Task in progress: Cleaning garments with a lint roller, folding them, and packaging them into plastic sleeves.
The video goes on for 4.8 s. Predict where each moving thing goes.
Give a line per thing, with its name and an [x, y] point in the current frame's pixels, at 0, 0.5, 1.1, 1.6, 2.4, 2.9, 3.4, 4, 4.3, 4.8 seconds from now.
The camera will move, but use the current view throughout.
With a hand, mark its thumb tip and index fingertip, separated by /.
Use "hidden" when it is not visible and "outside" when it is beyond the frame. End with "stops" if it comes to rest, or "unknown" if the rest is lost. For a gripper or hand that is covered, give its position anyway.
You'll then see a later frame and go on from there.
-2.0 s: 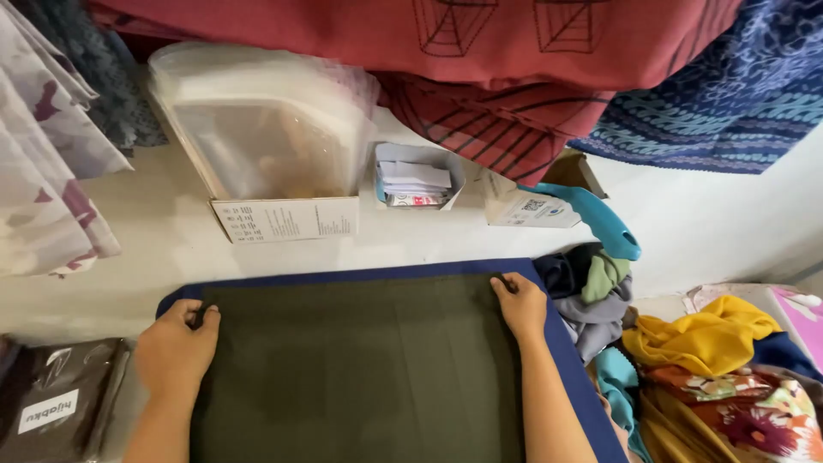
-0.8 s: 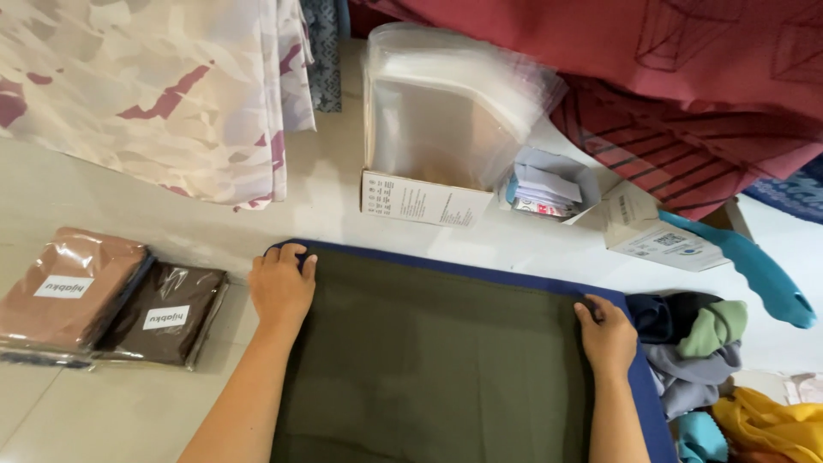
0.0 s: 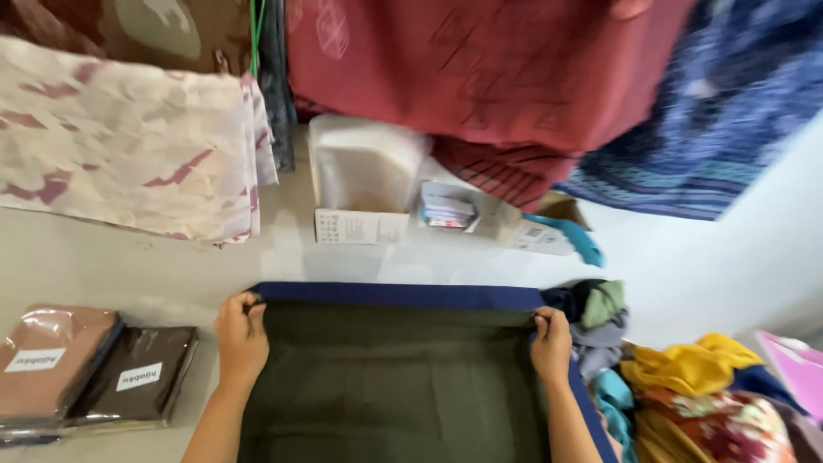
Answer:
dark olive green scarf: [396, 386] outside outside [402, 362] [390, 354] [395, 371] [390, 393] [388, 385] stops
teal lint roller: [566, 231] [566, 231] [566, 231] [566, 231] [566, 231] [566, 231] [566, 231] [560, 194] [562, 282] [286, 372]
left hand: [260, 306]/[254, 302] [109, 346]/[106, 353] outside [255, 268]/[248, 270] [373, 322]/[365, 292] [335, 326]/[313, 291] [284, 395]/[273, 356] [195, 391]/[194, 376] [194, 398]/[198, 383] [191, 395]/[192, 383]
right hand: [541, 320]/[541, 314] [744, 342]/[739, 345] outside [553, 283]/[553, 287] [390, 335]/[394, 300] [451, 341]/[463, 305] [513, 392]/[531, 363] [571, 206]/[580, 189] [552, 344]/[574, 310] [300, 405]/[296, 379]

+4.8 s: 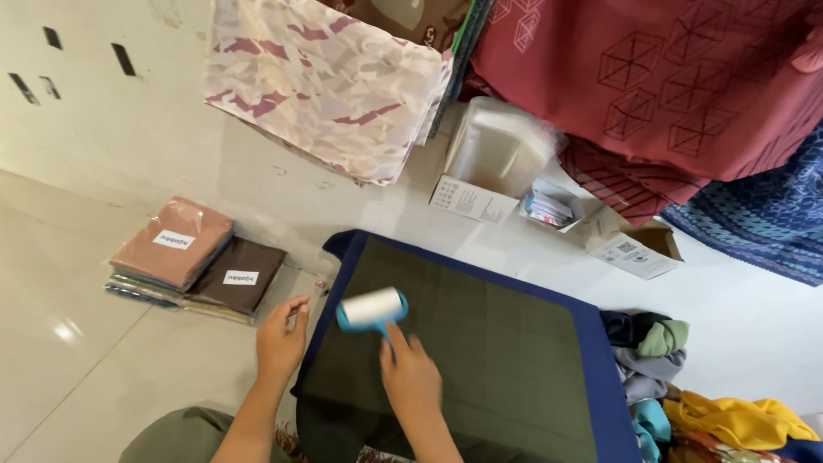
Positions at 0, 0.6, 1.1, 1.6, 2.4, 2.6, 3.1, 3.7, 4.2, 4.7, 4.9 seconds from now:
teal lint roller: [377, 319] [402, 417] [403, 252] [439, 450] [455, 323] [468, 448] [483, 292] outside [515, 290] [550, 369] [563, 398]
left hand: [305, 311]/[306, 302] [347, 327]/[347, 303] [352, 335]/[348, 304] [353, 341]/[349, 307] [381, 340]/[376, 309] [382, 348]/[378, 316] [379, 346]/[375, 315] [374, 350]/[373, 316] [373, 344]/[369, 312] [377, 348]/[372, 316] [377, 348]/[374, 316]
right hand: [387, 347]/[389, 326] [413, 450]/[423, 428] [403, 275]/[412, 256] outside/[467, 447] [456, 357]/[466, 331] [482, 444]/[492, 414] [481, 320]/[493, 303] outside/[531, 443] [517, 319]/[527, 303] unknown

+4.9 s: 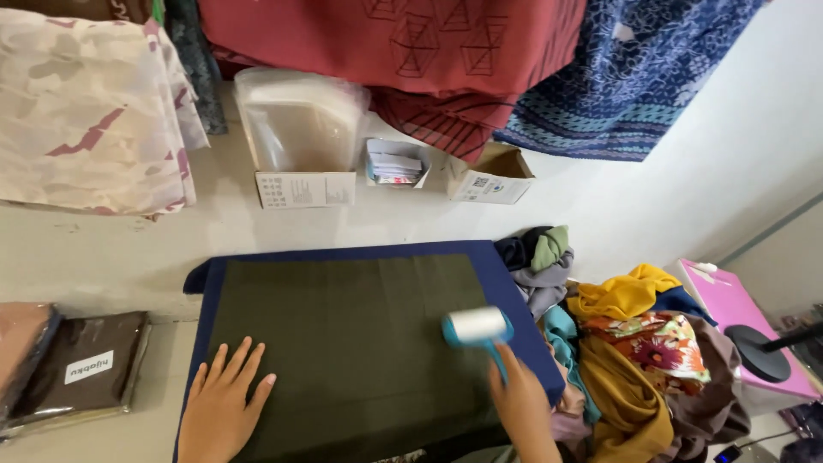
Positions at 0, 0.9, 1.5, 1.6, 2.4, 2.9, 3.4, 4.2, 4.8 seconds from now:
dark olive green scarf: [354, 352] [354, 352] [354, 352] [354, 352] [354, 352] [352, 351] [353, 336] [349, 407] [355, 412]
teal lint roller: [481, 334] [473, 383] [405, 380] [472, 381] [504, 170] [515, 185] stops
left hand: [272, 381]/[258, 348] [242, 383]/[236, 356] [230, 404]/[224, 372] [233, 405]/[227, 372] [230, 398]/[224, 368] [237, 293]/[227, 282] [221, 272]/[212, 266] [179, 453]/[182, 440] [189, 448]/[181, 434]
right hand: [495, 371]/[498, 346] [495, 423]/[495, 390] [445, 385]/[418, 367] [511, 387]/[486, 366] [524, 190]/[523, 176] [457, 275]/[467, 262] [454, 269]/[460, 261] [512, 412]/[500, 393] [464, 318]/[463, 306]

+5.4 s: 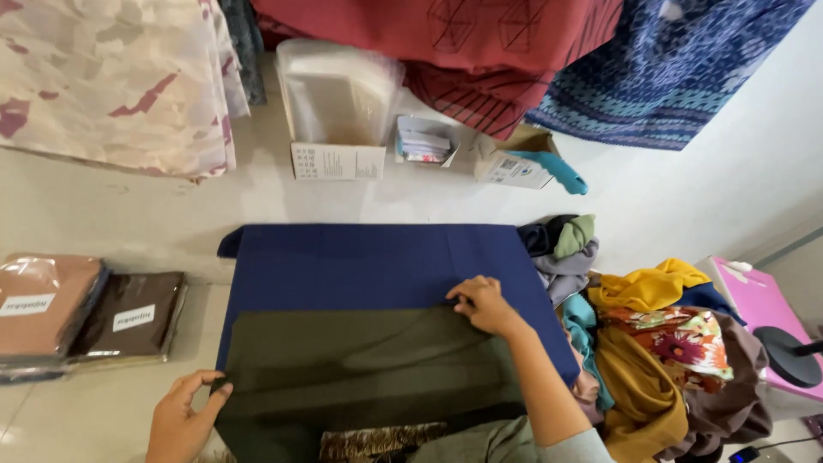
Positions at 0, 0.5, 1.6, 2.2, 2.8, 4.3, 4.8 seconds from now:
dark olive green scarf: [370, 367] [369, 372] [366, 381] [370, 388] [373, 360] [378, 295] [383, 300]
left hand: [225, 393]/[220, 380] [223, 405]/[223, 395] [219, 329]/[211, 319] [203, 424]/[205, 410] [242, 312]/[241, 297] [270, 217]/[259, 217] [323, 273]/[313, 247]
right hand: [463, 308]/[451, 299] [507, 395]/[505, 388] [516, 381]/[512, 364] [534, 430]/[515, 401] [486, 304]/[487, 291] [491, 229]/[501, 230] [409, 278]/[417, 248]

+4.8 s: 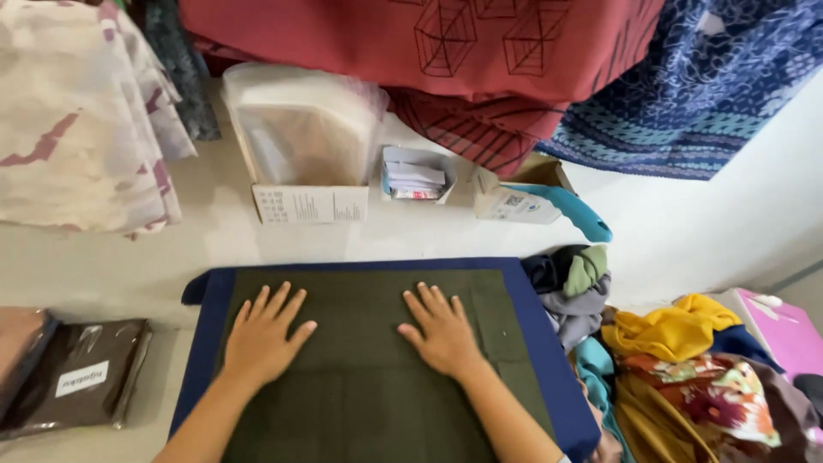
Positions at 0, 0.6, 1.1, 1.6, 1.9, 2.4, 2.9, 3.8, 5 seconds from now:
dark olive green scarf: [375, 363] [372, 387] [376, 401] [369, 417] [369, 417] [372, 432] [374, 366] [365, 322] [365, 298]
left hand: [308, 327]/[296, 295] [321, 315]/[308, 289] [292, 321]/[276, 288] outside/[227, 440] outside outside [194, 371]/[195, 390] [248, 290]/[234, 287] [144, 304]/[131, 296]
right hand: [406, 330]/[414, 293] [388, 325]/[394, 294] [484, 326]/[507, 301] [485, 446]/[498, 401] outside/[483, 436] outside/[507, 454] [544, 359]/[542, 359] [485, 280]/[491, 277] [558, 281]/[561, 281]

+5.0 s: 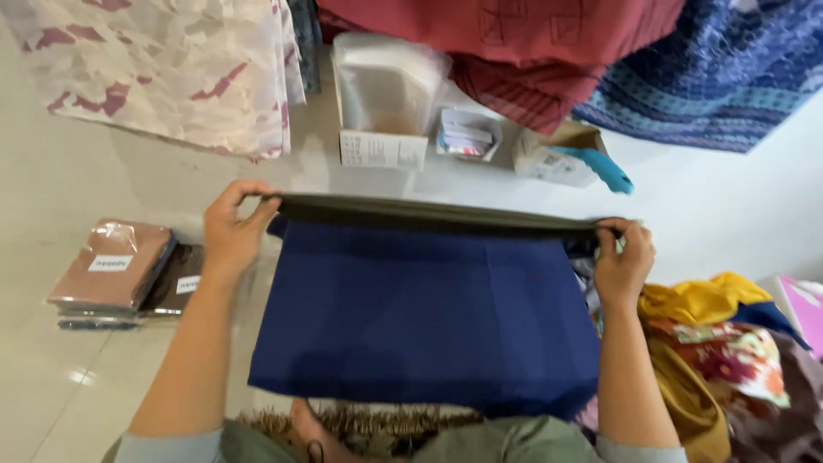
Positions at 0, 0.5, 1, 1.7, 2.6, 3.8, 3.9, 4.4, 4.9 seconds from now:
dark olive green scarf: [435, 216] [413, 309] [424, 306] stops
teal lint roller: [594, 162] [594, 162] [594, 162] [594, 162] [595, 154] [504, 286] [430, 286] [512, 275] [422, 293]
left hand: [280, 207]/[274, 199] [278, 343]/[286, 329] [362, 310]/[350, 276] [368, 290]/[354, 260] [348, 304]/[335, 279] [335, 294]/[327, 271] [341, 290]/[333, 266] [345, 289]/[337, 266] [340, 295]/[334, 269]
right hand: [595, 233]/[597, 231] [535, 350]/[534, 339] [462, 310]/[468, 281] [477, 283]/[489, 256] [584, 221]/[610, 184] [537, 295]/[522, 279] [462, 293]/[450, 274] [541, 276]/[529, 267] [461, 293]/[444, 281]

